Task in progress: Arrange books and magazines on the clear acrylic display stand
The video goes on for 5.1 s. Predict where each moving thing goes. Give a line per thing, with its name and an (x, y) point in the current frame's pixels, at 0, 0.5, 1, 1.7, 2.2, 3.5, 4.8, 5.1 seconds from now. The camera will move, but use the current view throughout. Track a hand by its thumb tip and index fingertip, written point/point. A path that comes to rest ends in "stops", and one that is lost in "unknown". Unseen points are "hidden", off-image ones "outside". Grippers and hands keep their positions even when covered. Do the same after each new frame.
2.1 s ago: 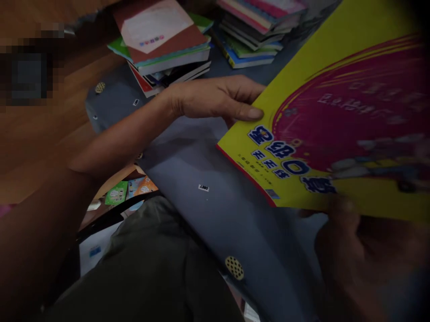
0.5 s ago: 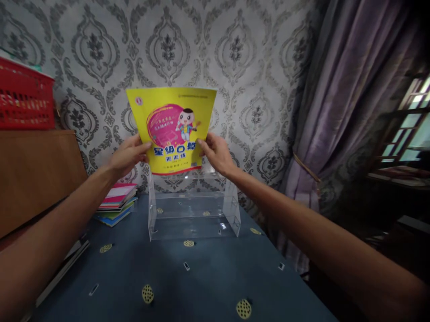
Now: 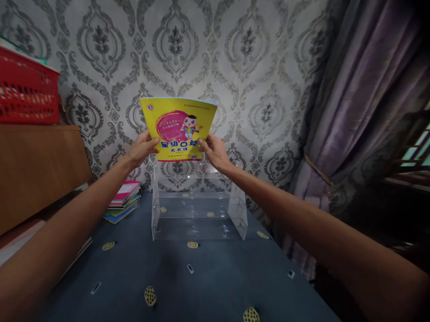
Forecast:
yellow math workbook: (179, 131) (179, 139) (177, 146) stops
left hand: (162, 139)/(162, 133) (165, 146)/(166, 142) (164, 150)/(164, 148) (160, 149)/(159, 144) (163, 158)/(164, 153) (161, 155)/(161, 154) (161, 157)/(158, 156) (161, 156)/(158, 156)
right hand: (196, 139)/(194, 137) (193, 145)/(192, 146) (190, 148)/(191, 150) (193, 149)/(192, 150) (192, 153)/(192, 150) (196, 152)/(192, 146) (193, 157)/(193, 149) (195, 156)/(193, 149)

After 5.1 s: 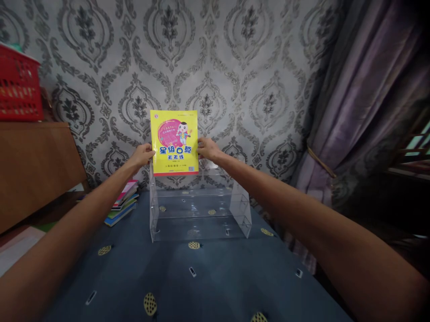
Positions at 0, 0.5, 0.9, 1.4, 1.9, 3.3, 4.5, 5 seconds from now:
red-brown picture puzzle book: (19, 245) (19, 245) (19, 245) (19, 245) outside outside outside outside
left hand: (158, 153)/(154, 152) (156, 154)/(156, 153) (153, 154)/(151, 150) (108, 224)/(112, 213) (40, 275)/(26, 258) outside (108, 291)/(120, 270) (131, 295)/(141, 275)
right hand: (194, 151)/(192, 144) (192, 152)/(192, 147) (197, 148)/(197, 142) (182, 236)/(172, 237) (171, 282)/(164, 290) (166, 298)/(164, 272) outside/(135, 279) (165, 305)/(168, 273)

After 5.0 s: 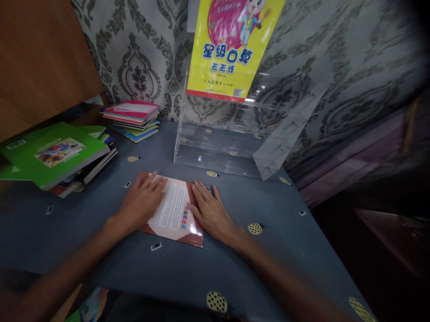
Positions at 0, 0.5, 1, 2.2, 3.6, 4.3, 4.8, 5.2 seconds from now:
left hand: (161, 191)/(167, 182) (146, 187)/(148, 175) (148, 190)/(148, 176) (159, 222)/(157, 190) (157, 237)/(162, 213) (148, 207)/(148, 218) (143, 189)/(144, 195) (142, 194)/(142, 196)
right hand: (188, 203)/(189, 185) (187, 202)/(190, 185) (160, 214)/(164, 192) (175, 221)/(181, 192) (196, 260)/(182, 238) (209, 209)/(207, 193) (197, 184)/(195, 181) (193, 193)/(193, 191)

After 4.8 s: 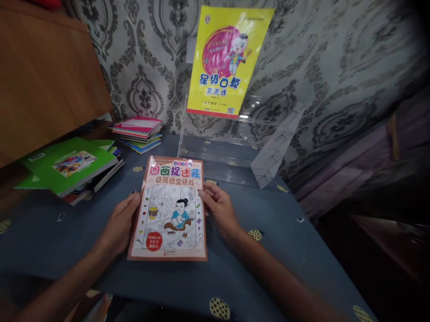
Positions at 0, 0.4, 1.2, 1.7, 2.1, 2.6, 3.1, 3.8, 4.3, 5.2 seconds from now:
red-brown picture puzzle book: (171, 208) (172, 220) (173, 220) (172, 221) (171, 220) (174, 219) (175, 214) (173, 218) stops
left hand: (149, 195)/(149, 202) (147, 201)/(147, 204) (149, 207)/(154, 195) (155, 203)/(156, 199) (187, 198)/(185, 199) (193, 219)/(193, 220) (195, 260)/(209, 259) (177, 196)/(180, 198) (175, 196)/(179, 197) (177, 199)/(179, 200)
right hand: (197, 190)/(195, 189) (194, 201)/(193, 199) (146, 200)/(151, 183) (190, 184)/(184, 179) (195, 180)/(186, 175) (194, 181)/(185, 179) (194, 182)/(185, 180) (185, 209)/(182, 192) (146, 287)/(143, 247) outside/(176, 260)

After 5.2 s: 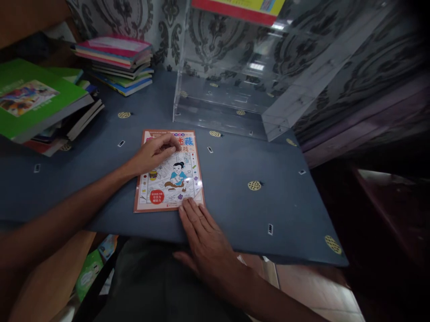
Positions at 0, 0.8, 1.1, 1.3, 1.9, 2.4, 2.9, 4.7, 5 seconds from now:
left hand: (176, 149)/(178, 150) (194, 219)/(210, 206) unknown
right hand: (172, 251)/(176, 207) (209, 203)/(201, 176) (136, 201)/(130, 167) (135, 184)/(131, 154) (171, 150)/(182, 133) (178, 179)/(184, 155) (176, 189)/(183, 161) (184, 151)/(201, 124) (192, 151)/(185, 143)

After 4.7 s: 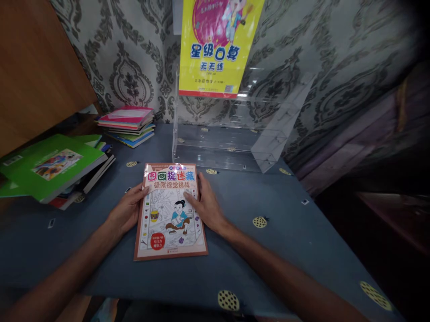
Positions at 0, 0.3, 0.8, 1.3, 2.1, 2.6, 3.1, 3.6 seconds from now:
left hand: (155, 189)/(158, 181) (150, 185)/(156, 180) (146, 185)/(156, 181) (145, 181)/(158, 181) (153, 200)/(160, 184) (153, 201)/(160, 183) (156, 197)/(158, 187) (156, 190)/(151, 174)
right hand: (184, 193)/(197, 168) (191, 197)/(185, 187) (192, 197)/(183, 195) (195, 195)/(187, 193) (194, 196)/(187, 196) (192, 202)/(189, 203) (192, 202)/(190, 205) (190, 205)/(185, 201)

